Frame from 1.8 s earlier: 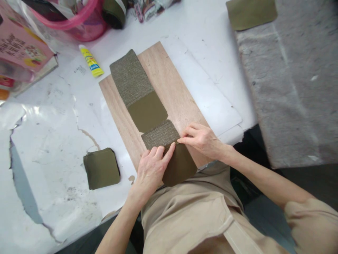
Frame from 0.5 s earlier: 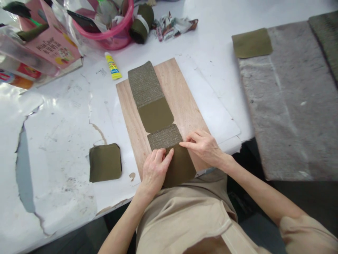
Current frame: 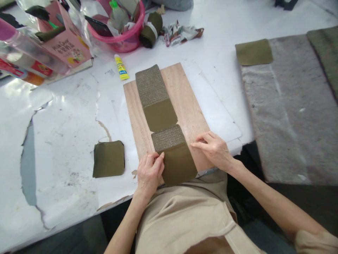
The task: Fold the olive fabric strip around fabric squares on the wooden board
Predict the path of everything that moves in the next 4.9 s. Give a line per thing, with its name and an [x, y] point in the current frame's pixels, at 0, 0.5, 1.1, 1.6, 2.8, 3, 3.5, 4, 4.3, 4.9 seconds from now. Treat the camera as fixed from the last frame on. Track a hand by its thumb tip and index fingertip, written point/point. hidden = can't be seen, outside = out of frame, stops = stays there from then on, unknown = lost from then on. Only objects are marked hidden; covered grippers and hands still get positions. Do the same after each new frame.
olive fabric square: [177, 164] [178, 165] [178, 166] [180, 168] [112, 158] [109, 158] stops
left hand: [161, 161]/[164, 154] [160, 160]/[161, 157] [160, 160]/[163, 156] [173, 154]/[170, 156] [90, 163]/[91, 161] [107, 158]/[106, 156] [163, 155]/[162, 148] [164, 155]/[162, 155] [164, 154]/[162, 153] [157, 154]/[161, 151]
right hand: [197, 144]/[190, 144] [180, 150]/[181, 148] [179, 149]/[181, 150] [177, 150]/[179, 151] [177, 149]/[174, 146] [176, 149]/[174, 146] [173, 150]/[174, 152] [181, 149]/[180, 144] [174, 151]/[173, 145] [172, 148]/[167, 148]

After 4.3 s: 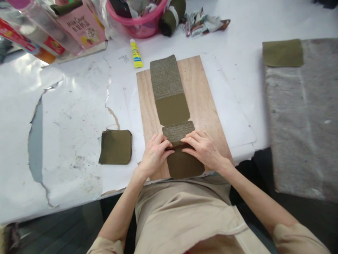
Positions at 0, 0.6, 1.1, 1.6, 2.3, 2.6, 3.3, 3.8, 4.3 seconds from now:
left hand: [173, 150]/[171, 148] [166, 148]/[170, 147] [165, 151]/[171, 146] [165, 152]/[172, 146] [169, 153]/[175, 144] [168, 153]/[176, 144] [172, 154]/[181, 144] [174, 155]/[185, 144] [177, 152]/[190, 143]
right hand: [185, 148]/[183, 142] [182, 145]/[177, 145] [181, 146]/[175, 145] [181, 145]/[174, 146] [181, 145]/[177, 145] [186, 144]/[181, 144] [195, 143]/[189, 143] [196, 144]/[191, 143] [201, 143]/[195, 143]

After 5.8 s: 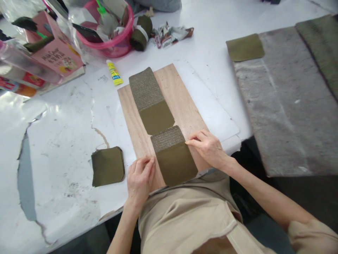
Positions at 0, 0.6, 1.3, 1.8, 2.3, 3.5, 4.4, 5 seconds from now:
olive fabric square: [176, 164] [179, 165] [180, 165] [178, 163] [123, 157] [118, 160] [108, 165] [107, 166]
left hand: [152, 165]/[154, 159] [162, 160]/[163, 156] [171, 153]/[169, 149] [168, 153]/[168, 156] [97, 165]/[100, 164] [90, 170]/[84, 167] [112, 171]/[109, 164] [159, 156]/[158, 153]
right hand: [192, 144]/[186, 143] [183, 148]/[186, 147] [183, 147]/[179, 147] [182, 143]/[177, 143] [179, 146]/[178, 144] [180, 152]/[177, 147] [170, 153]/[168, 150] [168, 153]/[168, 154]

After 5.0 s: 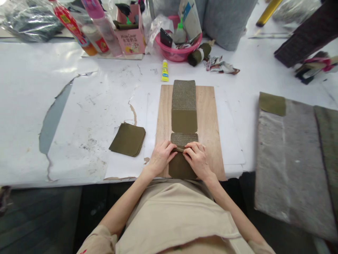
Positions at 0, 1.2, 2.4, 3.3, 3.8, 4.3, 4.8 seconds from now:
right hand: [184, 153]/[184, 154] [190, 152]/[191, 148] [185, 150]/[178, 149] stops

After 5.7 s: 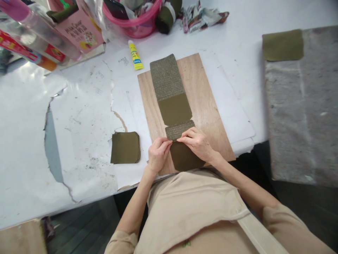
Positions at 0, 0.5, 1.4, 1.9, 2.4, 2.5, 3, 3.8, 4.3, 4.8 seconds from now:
left hand: [170, 145]/[172, 142] [169, 145]/[172, 142] [170, 147]/[173, 143] [167, 149]/[171, 143] [173, 149]/[177, 142] [173, 148]/[177, 142] [172, 149]/[178, 141] [175, 150]/[182, 140] [177, 150]/[186, 140] [181, 148]/[190, 139]
right hand: [182, 141]/[177, 141] [183, 141]/[177, 141] [183, 141]/[177, 142] [182, 141]/[177, 141] [182, 141]/[178, 142] [183, 141]/[180, 142] [188, 139]/[184, 141] [193, 139]/[188, 139] [195, 140]/[190, 139] [200, 138]/[194, 138]

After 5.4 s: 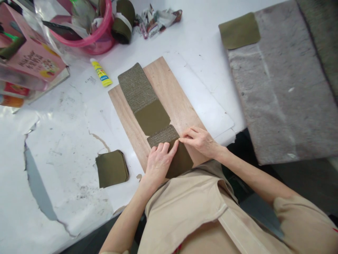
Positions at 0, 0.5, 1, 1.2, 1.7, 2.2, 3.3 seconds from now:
olive fabric square: [177, 159] [176, 159] [175, 160] [174, 160] [172, 161] [176, 164] [112, 166]
left hand: [167, 154]/[177, 141] [165, 156]/[171, 146] [160, 161]/[163, 156] [160, 162]/[163, 159] [160, 162]/[161, 159] [164, 156]/[165, 157] [97, 174]/[96, 171]
right hand: [186, 140]/[179, 139] [189, 137]/[182, 137] [177, 143]/[179, 143] [177, 143]/[179, 145] [178, 147]/[179, 149] [179, 143]/[179, 143] [175, 146]/[177, 144]

